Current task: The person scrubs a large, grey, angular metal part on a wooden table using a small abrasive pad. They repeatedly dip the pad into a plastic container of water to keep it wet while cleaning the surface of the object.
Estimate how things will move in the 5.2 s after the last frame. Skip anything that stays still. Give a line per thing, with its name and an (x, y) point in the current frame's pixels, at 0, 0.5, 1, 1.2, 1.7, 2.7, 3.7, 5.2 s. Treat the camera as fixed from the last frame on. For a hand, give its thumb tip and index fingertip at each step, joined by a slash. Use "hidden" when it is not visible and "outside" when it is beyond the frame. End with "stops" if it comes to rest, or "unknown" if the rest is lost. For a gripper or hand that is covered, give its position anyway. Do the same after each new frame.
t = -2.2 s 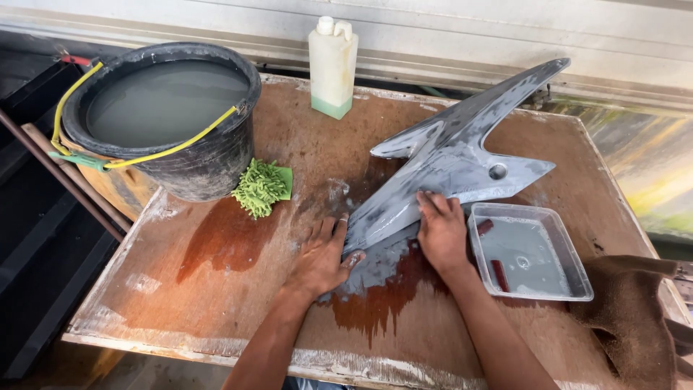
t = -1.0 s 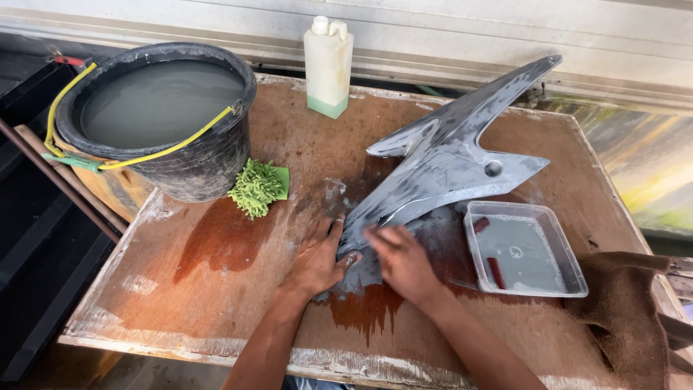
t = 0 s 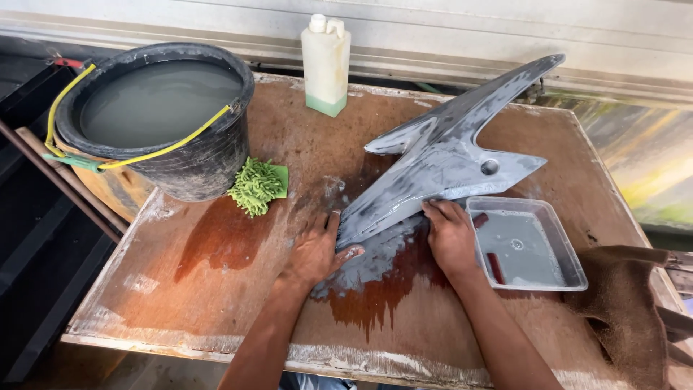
small abrasive pad: (433, 204) (433, 205) (415, 212) (406, 216) (428, 205) (381, 225) (419, 200) (419, 203)
right hand: (426, 218)/(415, 209) (429, 219)/(417, 209) (413, 223)/(400, 216) (411, 229)/(393, 220) (423, 221)/(409, 211) (392, 235)/(377, 222) (416, 219)/(403, 203) (417, 218)/(404, 206)

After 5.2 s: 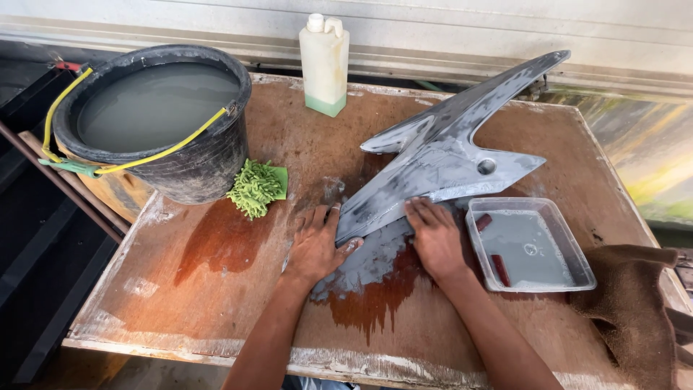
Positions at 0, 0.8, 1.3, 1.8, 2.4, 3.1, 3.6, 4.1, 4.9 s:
small abrasive pad: (417, 204) (422, 201) (427, 197) (418, 200) (388, 222) (432, 198) (424, 205) (406, 213) (433, 203)
right hand: (415, 219)/(402, 206) (421, 221)/(403, 204) (427, 218)/(412, 198) (417, 216)/(402, 202) (399, 231)/(378, 219) (431, 216)/(418, 198) (422, 221)/(411, 208) (408, 230)/(393, 215) (432, 218)/(416, 206)

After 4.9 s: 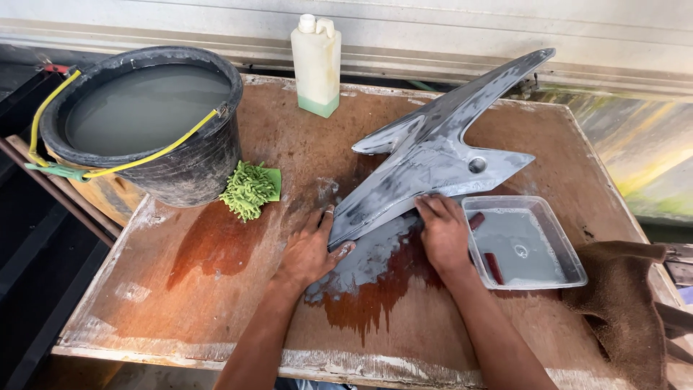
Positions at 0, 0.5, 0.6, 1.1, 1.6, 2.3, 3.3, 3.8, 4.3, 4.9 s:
small abrasive pad: (426, 200) (419, 203) (387, 220) (378, 226) (376, 229) (401, 206) (375, 225) (383, 224) (394, 216) (404, 203)
right hand: (425, 215)/(409, 203) (419, 215)/(404, 204) (396, 228)/(379, 220) (392, 233)/(372, 224) (387, 234)/(370, 226) (407, 218)/(387, 208) (386, 234)/(361, 225) (394, 232)/(376, 225) (401, 225)/(383, 217) (409, 222)/(392, 207)

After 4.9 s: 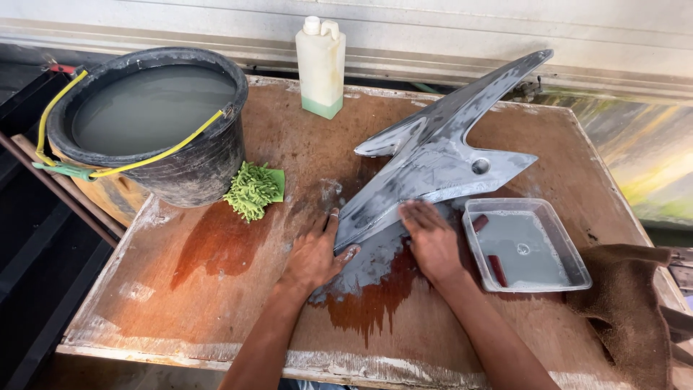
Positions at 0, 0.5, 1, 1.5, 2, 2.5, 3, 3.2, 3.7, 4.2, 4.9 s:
small abrasive pad: (409, 206) (407, 210) (403, 215) (397, 220) (385, 230) (382, 230) (385, 229) (416, 203) (419, 208) (406, 219) (396, 223)
right hand: (414, 225)/(396, 210) (413, 228)/(393, 213) (413, 234)/(393, 220) (402, 232)/(388, 221) (391, 235)/(379, 228) (390, 238)/(378, 231) (392, 241)/(378, 232) (418, 223)/(405, 208) (421, 224)/(404, 210) (411, 229)/(390, 220) (402, 235)/(385, 227)

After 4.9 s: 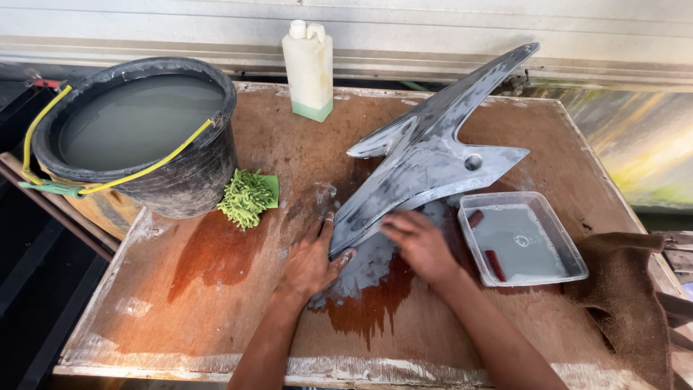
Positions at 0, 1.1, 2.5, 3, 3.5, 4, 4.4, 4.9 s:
small abrasive pad: (391, 222) (407, 213) (392, 222) (380, 229) (378, 223) (403, 205) (402, 203) (399, 210)
right hand: (397, 233)/(381, 227) (407, 230)/(395, 220) (399, 229)/(378, 222) (391, 240)/(373, 229) (384, 232)/(371, 217) (400, 216)/(387, 206) stops

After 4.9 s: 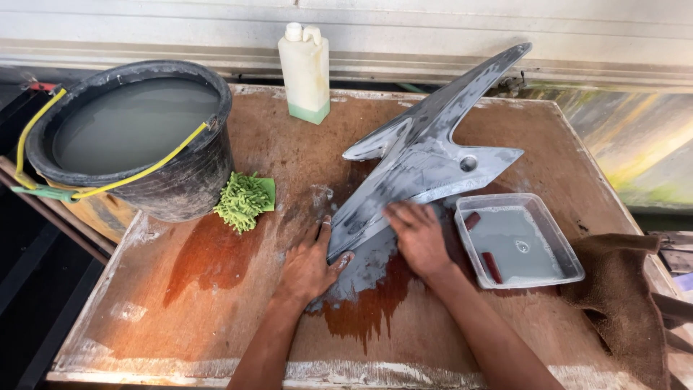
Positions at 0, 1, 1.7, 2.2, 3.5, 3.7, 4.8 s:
small abrasive pad: (394, 211) (383, 215) (384, 216) (378, 220) (372, 232) (410, 204) (372, 228)
right hand: (396, 218)/(381, 209) (392, 225)/(372, 216) (389, 222)/(373, 214) (386, 224)/(370, 219) (386, 238)/(367, 230) (410, 217)/(392, 205) (385, 238)/(365, 228)

